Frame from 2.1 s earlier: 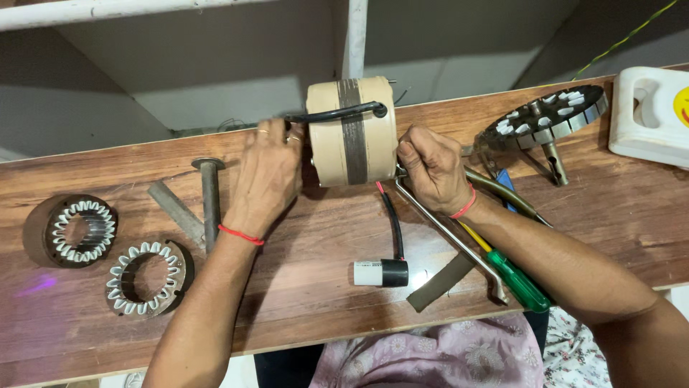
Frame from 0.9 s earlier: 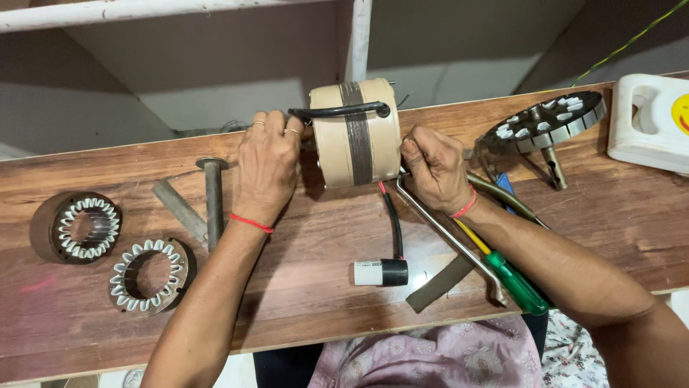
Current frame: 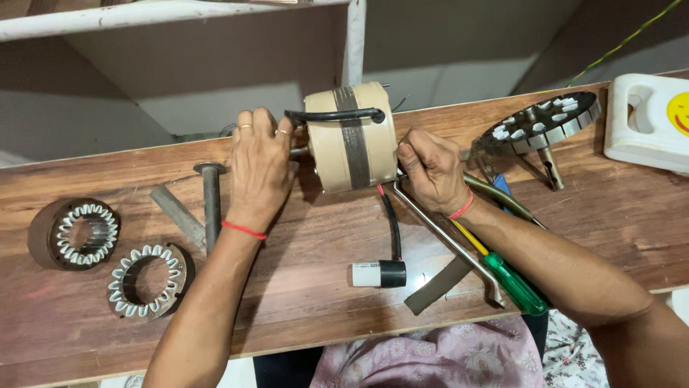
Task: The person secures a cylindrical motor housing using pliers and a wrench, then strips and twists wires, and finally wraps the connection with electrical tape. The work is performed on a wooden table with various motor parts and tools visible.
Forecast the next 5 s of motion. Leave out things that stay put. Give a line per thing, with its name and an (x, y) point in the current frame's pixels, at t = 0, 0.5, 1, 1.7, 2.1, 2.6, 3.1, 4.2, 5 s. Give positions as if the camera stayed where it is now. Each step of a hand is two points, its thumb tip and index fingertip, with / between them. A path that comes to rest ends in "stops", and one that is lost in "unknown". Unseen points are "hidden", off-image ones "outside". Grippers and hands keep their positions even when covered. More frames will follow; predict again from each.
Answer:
left hand: (277, 161)/(282, 132) (277, 159)/(286, 150) (283, 173)/(292, 148) (289, 170)/(295, 140) (281, 157)/(292, 139) (288, 173)/(295, 141) (282, 153)/(286, 138) (277, 172)/(282, 151) (276, 161)/(281, 149)
right hand: (399, 145)/(411, 159) (400, 146)/(412, 159) (417, 134)/(411, 149) (393, 133)/(388, 122) (393, 132)/(388, 126) stops

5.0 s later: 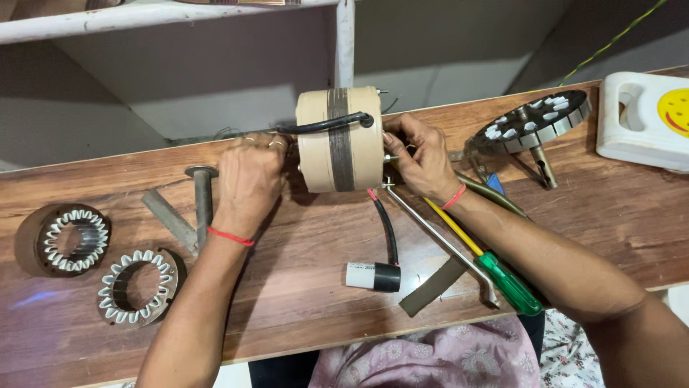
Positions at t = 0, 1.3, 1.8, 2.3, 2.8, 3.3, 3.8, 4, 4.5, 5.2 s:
beige cylindrical motor with black cable: (339, 140) (335, 139) (338, 140) (339, 130) (342, 130) (347, 134) (349, 136) (349, 136) (355, 138) (357, 138)
silver ring wrench: (442, 241) (442, 241) (442, 241) (442, 241) (442, 241) (442, 241) (445, 240) (437, 229) (421, 150) (415, 179)
left hand: (270, 164)/(275, 151) (267, 157)/(278, 134) (267, 144)/(273, 134) (362, 140)/(296, 75) (369, 140)/(324, 85) (364, 146)/(328, 88) (366, 149)/(330, 88) (369, 149)/(331, 89) (375, 144)/(341, 89) (377, 142)/(341, 87)
right hand: (383, 135)/(382, 130) (381, 138)/(384, 139) (390, 124)/(389, 139) (408, 114)/(406, 117) (407, 162)/(403, 142) (403, 174)/(420, 163) (401, 201)/(406, 193) (400, 196)/(401, 197) (444, 149)/(421, 164) (389, 179)/(397, 181)

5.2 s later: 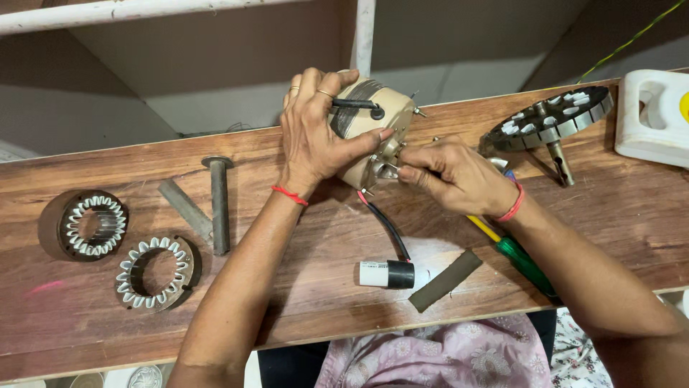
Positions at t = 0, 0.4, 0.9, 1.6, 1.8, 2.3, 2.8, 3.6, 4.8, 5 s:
silver ring wrench: (431, 170) (442, 198) (490, 189) (480, 159) stops
combination pliers with olive handles: (490, 178) (490, 178) (490, 178) (473, 168) (468, 152) (436, 168) (470, 129) (459, 120) (463, 135) (461, 136)
right hand: (401, 172)/(408, 174) (391, 211)/(409, 212) (456, 149)/(463, 150) (434, 155)/(436, 133) (430, 158)/(437, 137) (411, 180)/(418, 135) (475, 103)/(512, 68) (477, 179)/(481, 162) (495, 181)/(511, 158) (500, 184)/(510, 162)

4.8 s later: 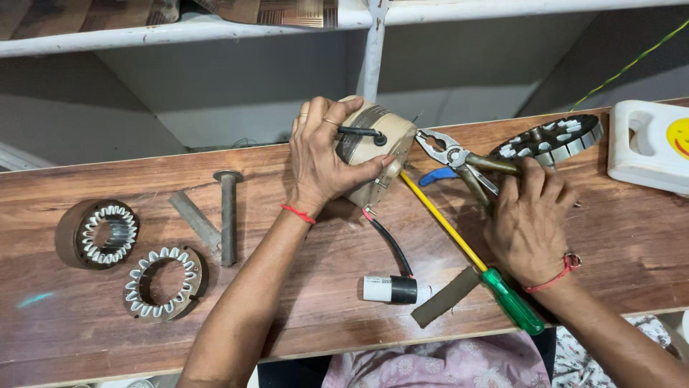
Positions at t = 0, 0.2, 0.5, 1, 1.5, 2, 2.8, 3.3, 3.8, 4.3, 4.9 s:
beige cylindrical motor with black cable: (372, 152) (372, 153) (371, 153) (370, 152) (370, 153) (366, 150) (357, 143) (354, 145) (353, 144) (353, 143) (352, 136)
combination pliers with olive handles: (469, 165) (468, 165) (468, 165) (466, 165) (466, 169) (469, 178) (456, 180) (452, 173) (455, 167) (455, 162) (460, 159)
left hand: (390, 161)/(360, 104) (391, 161)/(359, 105) (389, 162)/(359, 106) (388, 163)/(358, 106) (387, 162)/(359, 106) (392, 154)/(353, 106) (365, 130)/(331, 96) (358, 132)/(329, 97) (358, 134)/(330, 97) (356, 128)/(324, 94) (352, 117)/(318, 94)
right hand: (496, 202)/(511, 181) (500, 206)/(510, 185) (511, 209)/(516, 192) (515, 202)/(516, 195) (499, 226)/(511, 198) (487, 225)/(516, 197) (492, 212)/(499, 191) (476, 201)/(495, 179) (495, 195)/(504, 176) (488, 215)/(510, 175) (513, 181)/(517, 159)

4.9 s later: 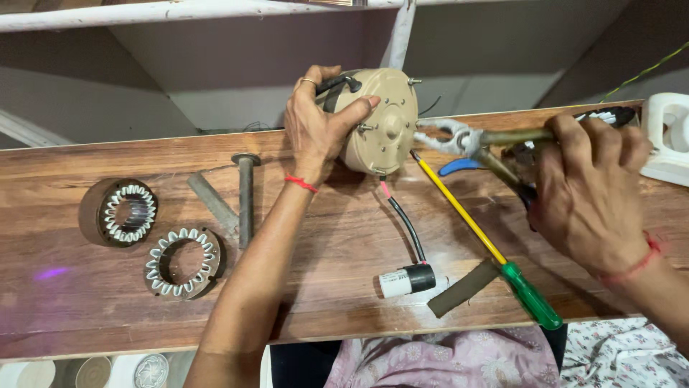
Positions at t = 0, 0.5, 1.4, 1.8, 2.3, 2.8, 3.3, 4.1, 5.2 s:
beige cylindrical motor with black cable: (372, 120) (378, 118) (379, 119) (380, 120) (380, 123) (389, 125) stops
combination pliers with olive handles: (484, 147) (451, 181) (447, 186) (449, 190) (450, 192) (487, 175) (483, 170) (478, 171) (479, 180)
left hand: (374, 100)/(338, 75) (385, 98)/(347, 74) (389, 100)/(348, 73) (390, 102)/(350, 74) (396, 108)/(353, 75) (420, 126)/(376, 80) (431, 121)/(377, 88) stops
right hand: (541, 170)/(546, 147) (512, 197)/(512, 168) (506, 225)/(511, 184) (502, 244)/(515, 194) (510, 237)/(513, 202) (546, 212)/(546, 171) (518, 200)/(537, 165) (514, 203)/(537, 173) (521, 230)/(525, 190)

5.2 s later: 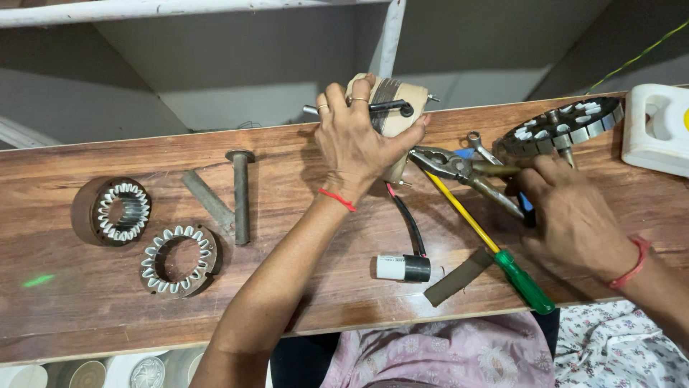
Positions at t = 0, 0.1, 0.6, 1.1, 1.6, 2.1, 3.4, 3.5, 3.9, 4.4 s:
combination pliers with olive handles: (476, 176) (479, 182) (482, 182) (511, 208) stops
left hand: (425, 119)/(372, 85) (429, 118)/(371, 81) (424, 149)/(365, 96) (315, 133)/(324, 118) (314, 137)/(311, 128) (297, 145)/(302, 142) (330, 148)/(331, 128) (328, 137)/(328, 128) (320, 112)/(316, 115) (354, 206)/(359, 174)
right hand: (517, 224)/(520, 184) (514, 234)/(520, 193) (486, 208)/(504, 189) (431, 112)/(432, 124) (422, 123)/(425, 127) (422, 123)/(424, 126) (423, 116)/(422, 122) (429, 108)/(423, 117) (415, 151)/(428, 77) (419, 152)/(425, 83)

